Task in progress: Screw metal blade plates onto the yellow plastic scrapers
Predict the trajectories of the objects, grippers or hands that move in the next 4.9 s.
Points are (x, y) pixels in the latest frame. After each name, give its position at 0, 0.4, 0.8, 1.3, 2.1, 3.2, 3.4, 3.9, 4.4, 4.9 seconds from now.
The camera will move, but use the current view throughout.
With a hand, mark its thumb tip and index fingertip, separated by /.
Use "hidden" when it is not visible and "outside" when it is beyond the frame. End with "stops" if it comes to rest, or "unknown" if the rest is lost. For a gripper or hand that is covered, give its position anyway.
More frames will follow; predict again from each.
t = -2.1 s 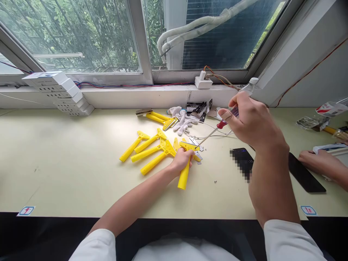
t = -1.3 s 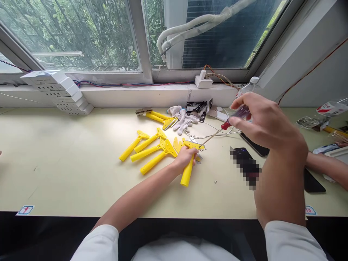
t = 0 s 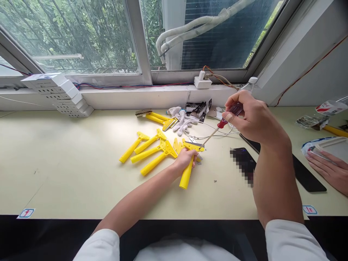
screwdriver with red and purple handle: (221, 124) (220, 126) (219, 127) (213, 126) (222, 126) (222, 166) (222, 170) stops
yellow plastic scraper: (188, 165) (186, 165) (182, 166) (178, 165) (181, 167) (192, 156) (178, 156) (141, 148) (138, 146) (144, 147)
left hand: (198, 154)/(193, 153) (197, 155)/(193, 154) (193, 158)/(189, 157) (188, 155)/(184, 149) (189, 156)/(190, 153) (198, 148)/(195, 149) (184, 150)/(181, 150) (150, 152)/(144, 153) (150, 149)/(141, 138) (159, 123)/(164, 122)
right hand: (224, 114)/(228, 111) (218, 118)/(223, 113) (215, 119)/(219, 115) (212, 119)/(215, 115) (218, 120)/(220, 112) unknown

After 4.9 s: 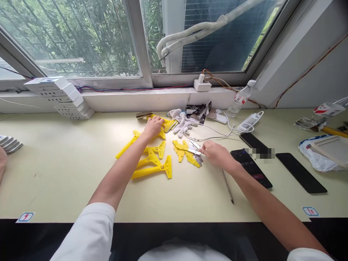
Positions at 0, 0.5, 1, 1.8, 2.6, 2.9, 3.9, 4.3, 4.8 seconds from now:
screwdriver with red and purple handle: (225, 176) (226, 171) (251, 133) (199, 143) (196, 150) (193, 147) (194, 152) (193, 159) (186, 158)
yellow plastic scraper: (163, 124) (167, 113) (164, 182) (180, 186) (180, 186) (181, 186) (168, 182) (170, 180) (169, 178)
metal scraper blade: hidden hidden (178, 163) (195, 168) (195, 167) (192, 165) (185, 168) (185, 164) (184, 163)
yellow plastic clamp plate: hidden (178, 112) (177, 166) (194, 171) (194, 172) (191, 169) (183, 171) (184, 167) (182, 166)
left hand: (160, 126)/(165, 124) (164, 117)/(168, 115) (175, 173)/(173, 176) (189, 169)/(191, 170) (187, 166)/(189, 171) (188, 166)/(188, 169) (183, 172)/(178, 171) (183, 170)/(179, 168) (181, 168)/(178, 165)
right hand: (202, 148)/(205, 152) (217, 148)/(221, 151) (264, 103)/(258, 107) (203, 121)/(207, 121) (195, 135)/(202, 129) (195, 130)/(202, 131) (198, 135)/(208, 138) (199, 143)/(200, 136) (190, 134)/(189, 128)

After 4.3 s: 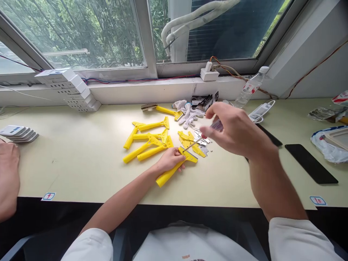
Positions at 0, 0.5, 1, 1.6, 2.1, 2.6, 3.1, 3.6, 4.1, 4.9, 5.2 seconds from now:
screwdriver with red and purple handle: (203, 136) (197, 129) (202, 132) (202, 131) (201, 133) (207, 130) (227, 118) (236, 112) (238, 113) (234, 113) (234, 113)
yellow plastic scraper: (175, 167) (175, 165) (175, 167) (175, 167) (175, 166) (179, 161) (200, 156) (200, 156) (199, 156) (193, 156) (193, 156)
metal scraper blade: (190, 153) (189, 152) (190, 154) (190, 154) (190, 153) (202, 149) (214, 145) (214, 145) (211, 144) hidden hidden
yellow plastic clamp plate: (189, 156) (188, 154) (189, 157) (188, 156) (188, 155) (193, 152) (213, 148) (213, 148) (210, 147) (202, 141) (203, 142)
left hand: (188, 158)/(185, 157) (187, 156)/(184, 154) (188, 158)/(185, 156) (188, 158)/(185, 156) (187, 159)/(184, 155) (193, 154)/(190, 151) (212, 151)/(208, 147) (212, 151)/(207, 146) (210, 149)/(206, 147) (205, 148)/(206, 147) (205, 147)/(206, 146)
right hand: (206, 129)/(207, 122) (196, 121)/(196, 114) (211, 124)/(208, 117) (204, 123)/(208, 120) (208, 128)/(206, 121) (213, 128)/(216, 116) (229, 114)/(230, 104) (237, 101)/(245, 92) (239, 99)/(246, 97) (239, 97)/(245, 95) (237, 97)/(243, 95)

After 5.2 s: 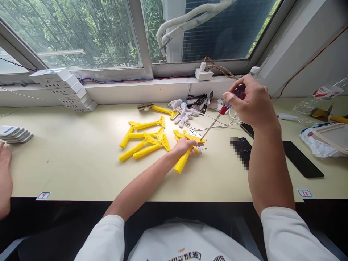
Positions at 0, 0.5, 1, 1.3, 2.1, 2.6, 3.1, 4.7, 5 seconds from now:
screwdriver with red and purple handle: (223, 111) (221, 112) (222, 117) (222, 116) (220, 117) (222, 118) (224, 120) (187, 127) (217, 115)
right hand: (225, 96)/(230, 94) (223, 100)/(229, 97) (225, 98)/(235, 105) (225, 106)/(228, 103) (225, 104)/(227, 99) (226, 108)/(226, 99) (226, 107)/(227, 100) (181, 123)/(185, 126) (206, 113)/(210, 116)

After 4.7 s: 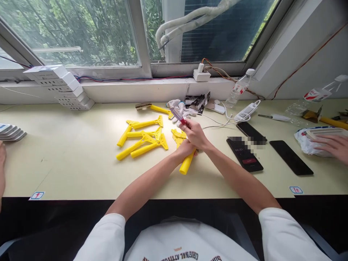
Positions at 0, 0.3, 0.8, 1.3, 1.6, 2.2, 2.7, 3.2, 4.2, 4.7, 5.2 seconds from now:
screwdriver with red and purple handle: (186, 125) (215, 114) (216, 137) stops
yellow plastic scraper: hidden (189, 153) (187, 154) (181, 156) (180, 156) (180, 155) (173, 153) (179, 152) (190, 143) (185, 140) (183, 141)
yellow plastic clamp plate: hidden (197, 140) (198, 143) (195, 148) (194, 147) (195, 146) (187, 143) (189, 140) hidden hidden hidden
right hand: (179, 122)/(183, 125) (204, 112)/(208, 115) (213, 139)/(213, 137) (200, 141)/(199, 143) (198, 144)/(200, 147) (199, 137)/(197, 141) (193, 140)/(193, 146) (194, 143)/(195, 146) (203, 133)/(201, 136) (203, 133)/(197, 134) unknown

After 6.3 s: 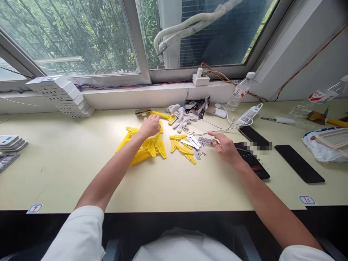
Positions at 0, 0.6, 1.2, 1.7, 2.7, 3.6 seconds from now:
screwdriver with red and purple handle: (216, 144) (216, 143) (245, 115) (235, 116) (196, 140) (195, 138)
yellow plastic scraper: (164, 117) (161, 114) (167, 149) (173, 171) (173, 178) (171, 177)
left hand: (158, 124)/(161, 120) (161, 115)/(163, 115) (170, 140)/(172, 138) (179, 165)/(176, 154) (182, 166)/(185, 158) (182, 164)/(184, 157)
right hand: (212, 141)/(205, 134) (222, 135)/(218, 133) (232, 116)/(232, 109) (244, 86)/(265, 83) (204, 121)/(217, 117) (204, 118)/(215, 115)

